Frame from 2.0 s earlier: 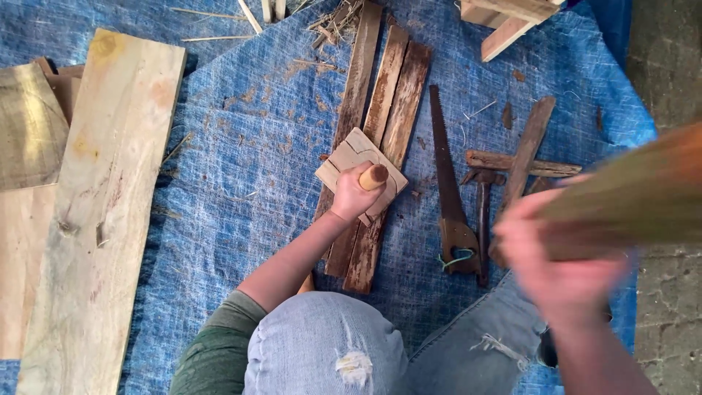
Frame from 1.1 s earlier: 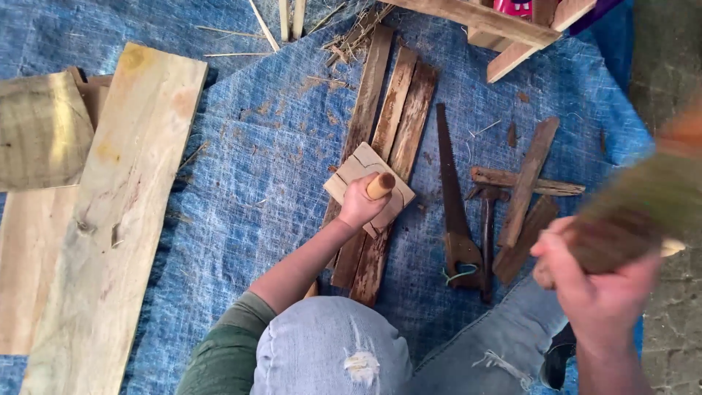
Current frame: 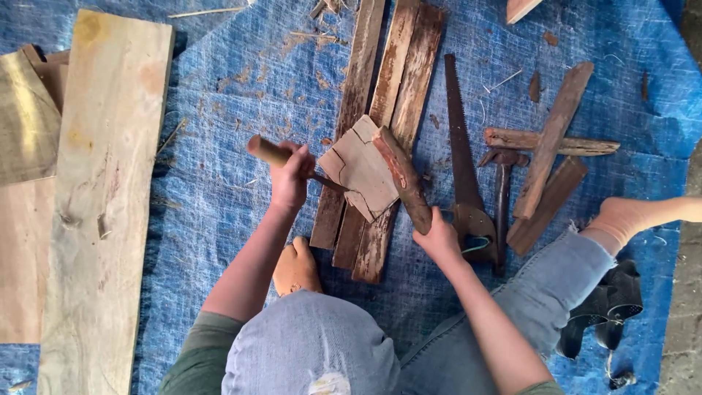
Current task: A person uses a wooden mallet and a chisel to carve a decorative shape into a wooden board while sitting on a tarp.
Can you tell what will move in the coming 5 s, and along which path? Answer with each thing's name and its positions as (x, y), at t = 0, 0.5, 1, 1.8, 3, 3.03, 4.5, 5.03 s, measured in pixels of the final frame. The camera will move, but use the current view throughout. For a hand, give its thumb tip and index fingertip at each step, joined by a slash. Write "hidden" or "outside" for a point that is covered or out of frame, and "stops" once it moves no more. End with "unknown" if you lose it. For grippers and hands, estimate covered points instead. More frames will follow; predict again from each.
chisel with a wooden handle: (292, 162) (266, 201) (307, 173) (323, 169) (362, 163) (363, 165) (370, 180) (372, 171)
bark-covered wooden mallet stick: (404, 179) (404, 176) (403, 175) (405, 164) (407, 169) (409, 166) (390, 213) (402, 165)
left hand: (306, 144)/(297, 157) (282, 180)/(276, 192) (332, 159)/(328, 168) (349, 157)/(341, 167) (381, 164)/(372, 165) (381, 167)/(372, 168) (389, 183)/(380, 180) (384, 180)/(375, 180)
right hand: (418, 229)/(428, 212) (418, 227)/(428, 210) (422, 226)/(432, 208) (421, 218)/(432, 201) (425, 218)/(438, 199) (430, 217)/(442, 199) (453, 254)/(468, 214) (447, 234)/(462, 195)

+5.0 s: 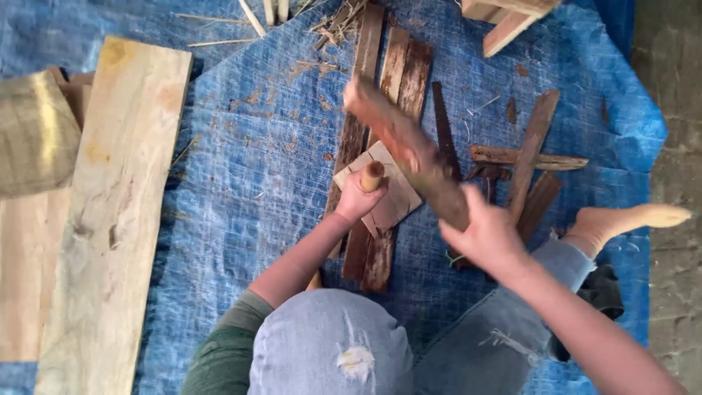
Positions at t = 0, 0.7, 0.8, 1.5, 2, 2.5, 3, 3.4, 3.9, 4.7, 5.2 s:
chisel with a wooden handle: (371, 178) (301, 211) (287, 213) (323, 199) (326, 204) (271, 167) (273, 167) (279, 180) (346, 209) (450, 214) (449, 209)
bark-covered wooden mallet stick: (408, 151) (399, 180) (398, 178) (401, 176) (403, 176) (428, 184) (442, 179) stops
small wooden board with a curved outline: (378, 188) (378, 188) (378, 188) (378, 188) (378, 188) (378, 188) (378, 188) (376, 161) (388, 151) (368, 172) (357, 182)
left hand: (382, 186)/(373, 186) (316, 196)/(314, 204) (284, 195)/(285, 206) (336, 207)/(331, 198) (339, 209)/(335, 202) (283, 164)/(279, 159) (293, 152)/(291, 160) (300, 167)/(290, 171) (370, 211)/(357, 209) (334, 186)/(326, 162) (334, 207)/(317, 183)
right hand: (445, 225)/(455, 189) (406, 234)/(417, 220) (401, 235)/(416, 219) (399, 236)/(415, 221) (400, 235)/(415, 221) (405, 239)/(419, 231) (388, 242)/(398, 232) (403, 194)/(423, 182) (362, 238)/(374, 214) (435, 211)/(444, 204) (434, 206)/(445, 201)

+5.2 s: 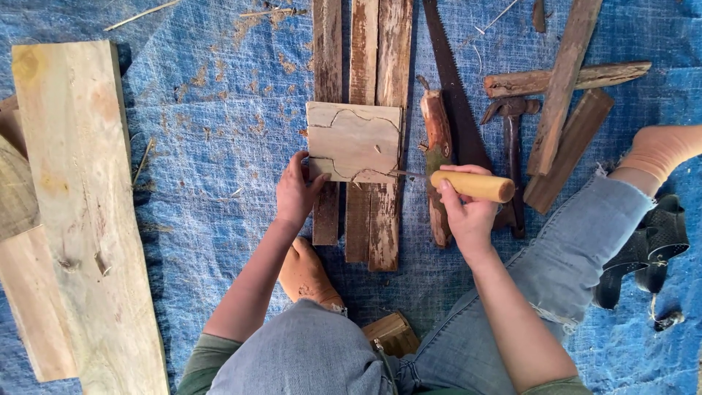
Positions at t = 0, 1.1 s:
chisel with a wooden handle: (461, 182) (447, 146)
right hand: (440, 180)/(454, 172) (427, 146)/(435, 136)

